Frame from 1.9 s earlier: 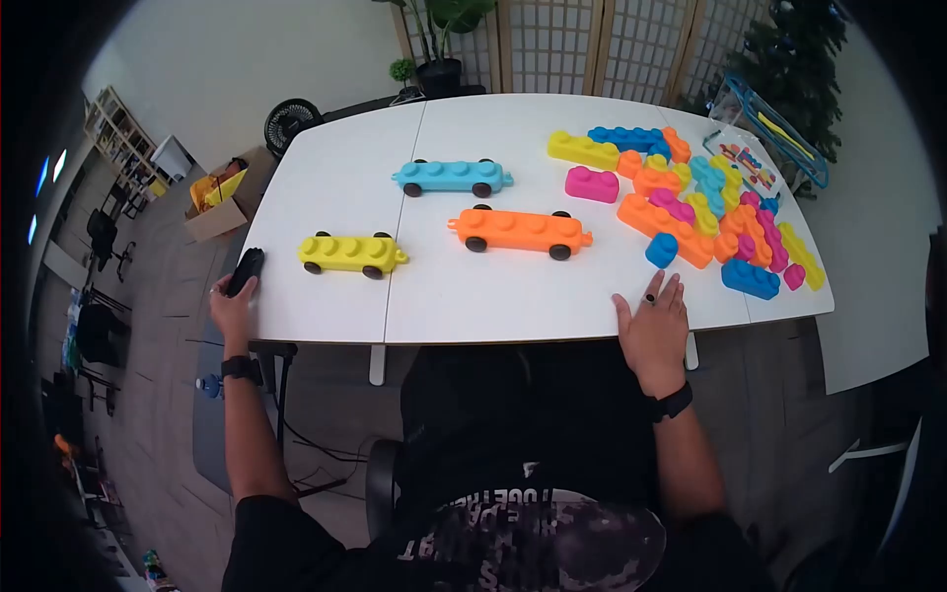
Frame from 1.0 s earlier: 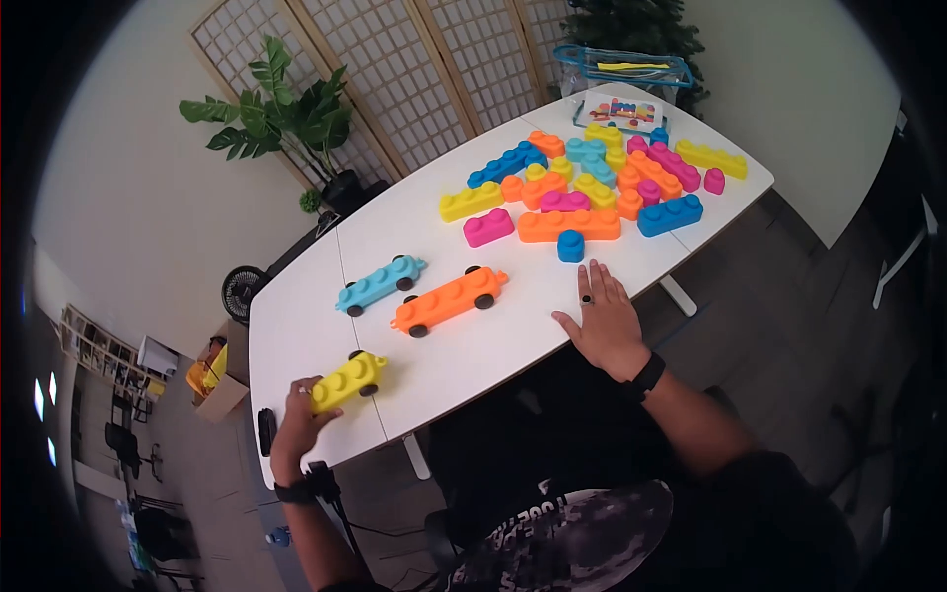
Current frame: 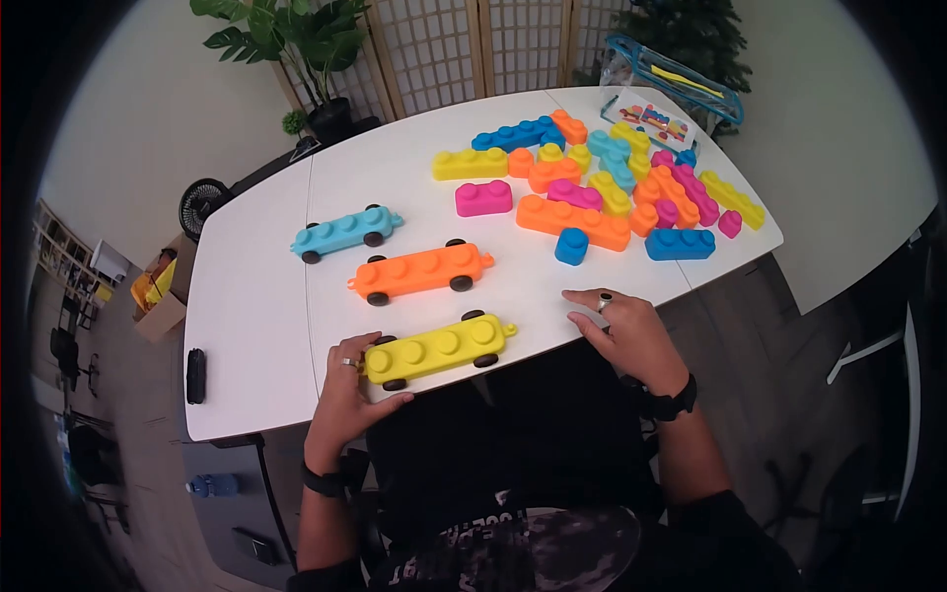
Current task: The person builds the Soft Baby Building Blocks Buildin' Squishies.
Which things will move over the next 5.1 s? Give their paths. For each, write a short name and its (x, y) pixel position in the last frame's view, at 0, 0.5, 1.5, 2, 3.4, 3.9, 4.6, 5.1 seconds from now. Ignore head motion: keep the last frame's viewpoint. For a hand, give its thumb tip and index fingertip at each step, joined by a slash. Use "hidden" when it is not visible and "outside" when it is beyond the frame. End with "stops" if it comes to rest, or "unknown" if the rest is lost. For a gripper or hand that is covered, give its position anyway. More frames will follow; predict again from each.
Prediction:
long pink three-stud block: (697, 194) (697, 194) (697, 194) hidden (455, 325) (450, 330) (445, 323) (445, 323)
small pink one-stud block: (729, 223) (729, 223) (729, 223) (729, 223) (729, 223) (729, 223) (729, 223) (741, 187)
left hand: (412, 401)/(375, 335) (394, 398)/(364, 348) (408, 384)/(379, 334) (399, 380)/(375, 336) (415, 375)/(380, 333) stops
right hand: (574, 318)/(571, 297) (524, 307)/(523, 288) (490, 214)/(478, 182) (647, 156)/(645, 134) (496, 340)/(453, 313) (501, 333)/(457, 312) (748, 211)/(744, 196) (756, 188)/(753, 170)

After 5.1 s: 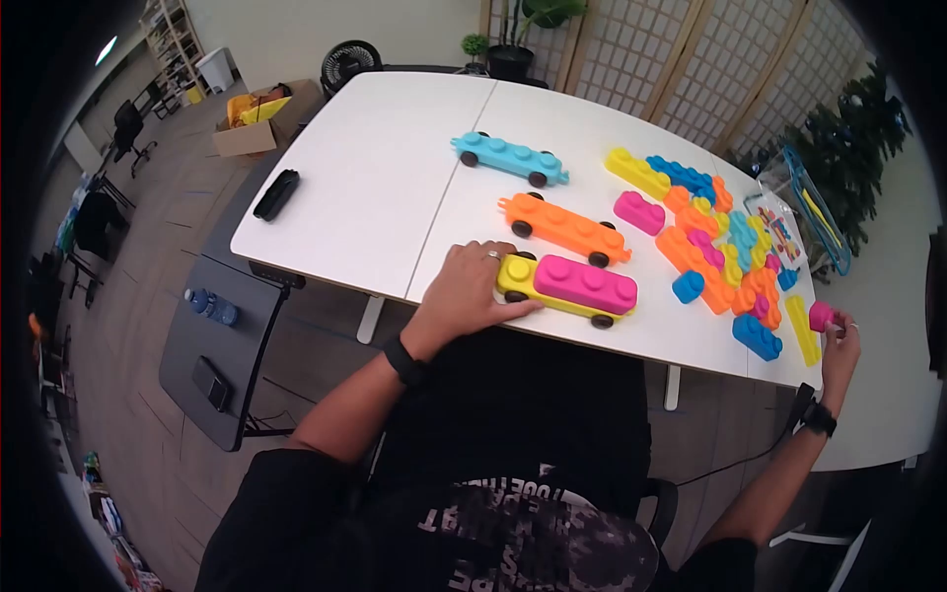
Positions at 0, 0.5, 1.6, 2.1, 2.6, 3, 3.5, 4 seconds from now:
yellow wheeled base: (562, 302) (543, 300) (556, 300) (497, 284) (488, 280) (498, 279) (517, 286) (528, 291)
long pink three-stud block: (584, 283) (584, 283) (577, 282) (520, 265) (501, 255) (516, 257) (546, 269) (564, 275)
small pink one-stud block: (821, 317) (518, 253) (508, 265) (446, 246) (416, 227) (437, 225) (469, 248) (484, 252)
left hand: (535, 306)/(511, 254) (534, 315)/(506, 254) (526, 305)/(513, 264) (468, 289)/(435, 222) (504, 280)/(491, 227) (519, 284)/(514, 234) (488, 275)/(474, 225) (501, 281)/(496, 239)
right hand: (830, 325)/(835, 310) (542, 256)/(534, 233) (660, 327)/(690, 288) (649, 330)/(666, 304) (636, 328)/(654, 300) (635, 330)/(657, 305) (700, 306)/(706, 286) (692, 293)/(697, 269)

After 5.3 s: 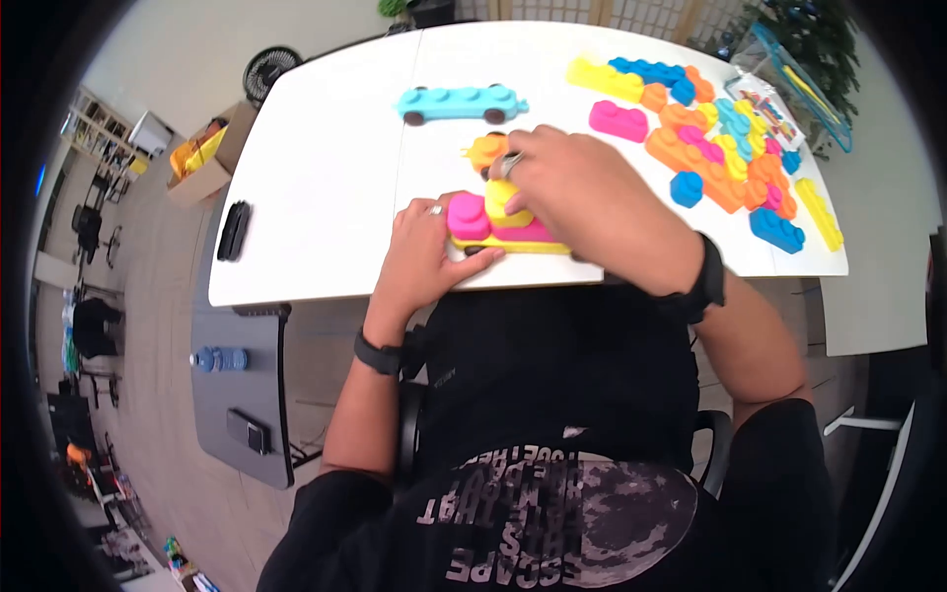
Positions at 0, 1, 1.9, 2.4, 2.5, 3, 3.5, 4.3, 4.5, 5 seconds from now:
yellow wheeled base: (522, 246) (497, 246) (530, 247) (530, 248) (529, 247) (547, 245) (547, 242) (556, 243) stops
light blue two-stud block: (740, 141) (740, 141) (740, 141) (681, 100) (616, 170) (583, 203) (582, 197) (600, 210) stops
small orange one-stud block: (654, 98) (654, 98) (654, 98) (654, 98) (654, 98) (654, 98) (654, 98) (654, 98) (654, 98) (663, 67)
left hand: (498, 256)/(475, 211) (490, 257)/(477, 218) (493, 254)/(477, 214) (492, 251)/(465, 205) (489, 226)/(454, 176) (517, 228)/(496, 177) (534, 229)/(511, 189) (534, 228)/(511, 186) (535, 231)/(511, 190) (542, 230)/(514, 169)
right hand: (520, 198)/(517, 184) (521, 210)/(507, 188) (742, 149)/(755, 150) (719, 124)/(700, 95) (670, 184)/(635, 158) (626, 233)/(589, 197) (580, 225)/(579, 175) (710, 173)/(717, 151) (713, 126)/(709, 109) (661, 77)/(669, 62)

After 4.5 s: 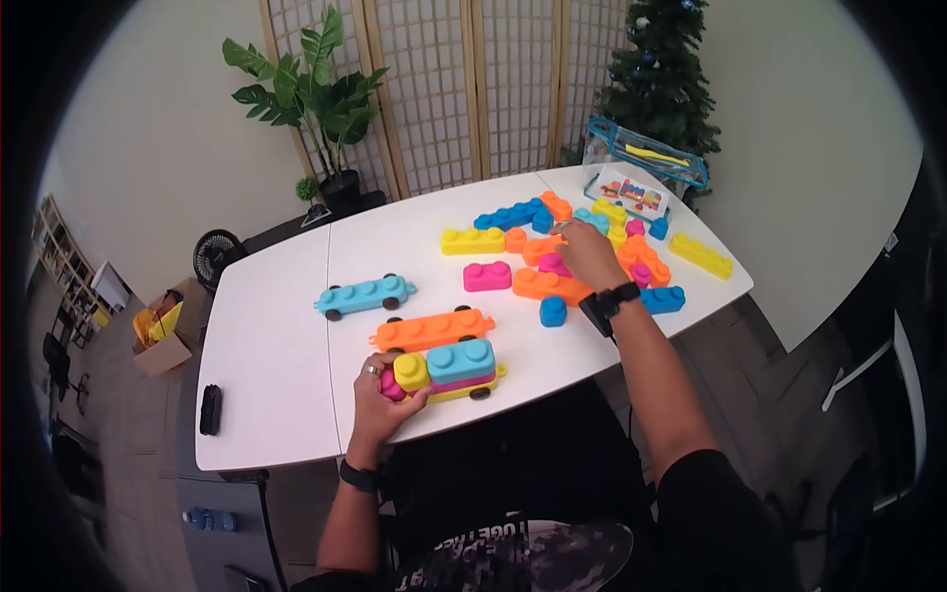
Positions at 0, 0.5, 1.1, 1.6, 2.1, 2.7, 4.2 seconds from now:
small orange one-stud block: (515, 240) (506, 217) (440, 349) stops
small orange one-stud block: (619, 282) (619, 282) (619, 282) (619, 282) (603, 275) (575, 263) (476, 341)
right hand: (559, 248)/(553, 234) (507, 226)/(511, 210) (436, 376)/(442, 335) (452, 377)/(445, 322) (605, 282)/(608, 267) (578, 259)/(592, 250) (465, 371)/(474, 317)

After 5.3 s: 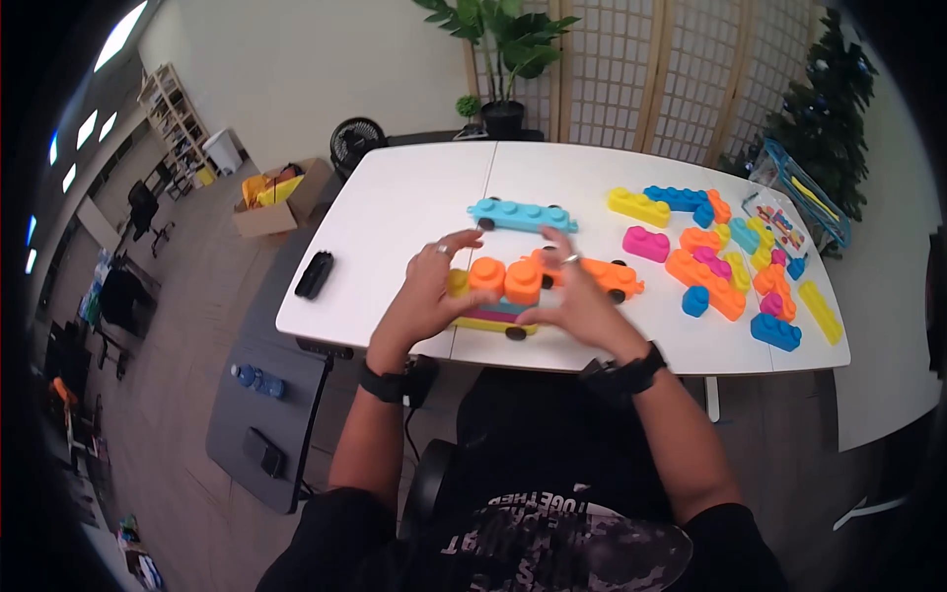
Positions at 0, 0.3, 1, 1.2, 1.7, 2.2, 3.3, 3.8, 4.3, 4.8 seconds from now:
yellow wheeled base: (487, 326) (490, 324) (466, 320) (462, 317) (459, 314) (459, 296) (530, 322) (533, 306) stops
orange wheeled base: (592, 275) (566, 270) (544, 177) (540, 175) (555, 187) stops
light blue wheeled base: (522, 216) (522, 216) (522, 216) (522, 216) (506, 213) (562, 281) (646, 320) (638, 311) stops
long pink three-stud block: (491, 315) (493, 316) (468, 310) (465, 308) (461, 305) (465, 289) (544, 316) (543, 298) (535, 293) (537, 293)
small yellow one-stud block: (459, 283) (448, 283) (427, 284) (426, 281) (421, 277) (425, 259) (487, 278) (494, 264) stops
light blue two-stud block: (503, 306) (490, 303) (463, 294) (457, 291) (454, 290) (460, 275) (561, 303) (551, 284) (540, 280) (539, 280)
small orange one-stud block: (487, 277) (483, 277) (445, 271) (442, 268) (438, 265) (442, 246) (514, 268) (518, 253) stops
small orange one-stud block: (522, 281) (519, 282) (482, 283) (479, 282) (473, 277) (475, 254) (541, 284) (549, 264) stops
long orange four-stud block: (706, 281) (706, 281) (706, 281) (706, 281) (706, 281) (706, 281) (706, 281) (706, 281) (703, 280) (639, 290)
left hand: (496, 291)/(478, 237) (479, 266)/(484, 262) (467, 305)/(449, 264) (463, 303)/(445, 261) (458, 304)/(441, 261) (459, 285)/(445, 238) (521, 310)/(509, 259) (525, 297)/(517, 243) stops
right hand: (515, 325)/(543, 230) (584, 298)/(581, 251) (560, 180)/(559, 172) (555, 183)/(556, 171) (505, 218)/(513, 197) (566, 302)/(564, 264) (620, 336)/(614, 297) (667, 350)/(677, 298) (729, 307)/(734, 281) (683, 309)/(669, 273)

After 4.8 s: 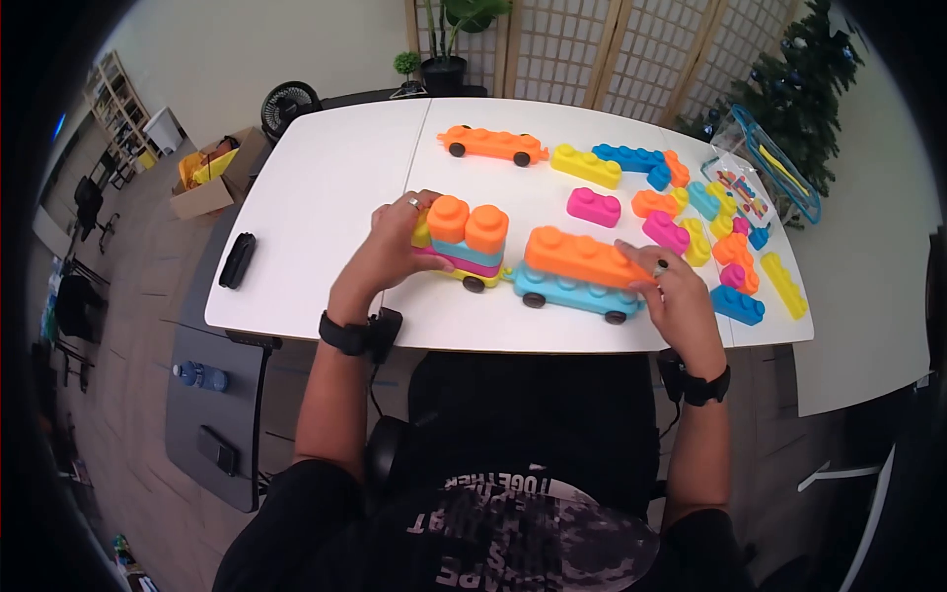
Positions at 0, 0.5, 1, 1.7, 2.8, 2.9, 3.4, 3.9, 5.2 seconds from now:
yellow wheeled base: (460, 275) (464, 272) (474, 270) (487, 265) (492, 262) (484, 262) (485, 265) (487, 267) (511, 262)
long pink three-stud block: (469, 266) (471, 264) (483, 261) (494, 260) (501, 258) (495, 258) (496, 260) (498, 261) (515, 254)
light blue two-stud block: (468, 255) (466, 251) (489, 251) (505, 251) (508, 251) (505, 252) (505, 253) (505, 252) (515, 241)
small orange one-stud block: (448, 218) (448, 217) (467, 212) (469, 215) (475, 213) (474, 215) (475, 215) (471, 212) (473, 205)
long orange four-stud block: (587, 260) (579, 278) (592, 280) (602, 274) stops
small dark blue one-stud block: (651, 269) (651, 269) (651, 269) hidden (649, 270) (655, 266) (550, 252) stops
left hand: (451, 268)/(447, 207) (449, 265)/(444, 206) (506, 209)/(485, 198) (510, 228)/(484, 214) (519, 240)/(502, 208) (520, 245)/(505, 208) (518, 244)/(503, 209) (513, 240)/(498, 209) (523, 246)/(483, 203)
right hand: (638, 283)/(623, 244) (627, 306)/(606, 270) (536, 311)/(542, 244) (611, 275)/(640, 216) (657, 287)/(651, 257) (660, 279)/(657, 247) (550, 274)/(555, 229) (546, 298)/(571, 222) (754, 241)/(757, 224)

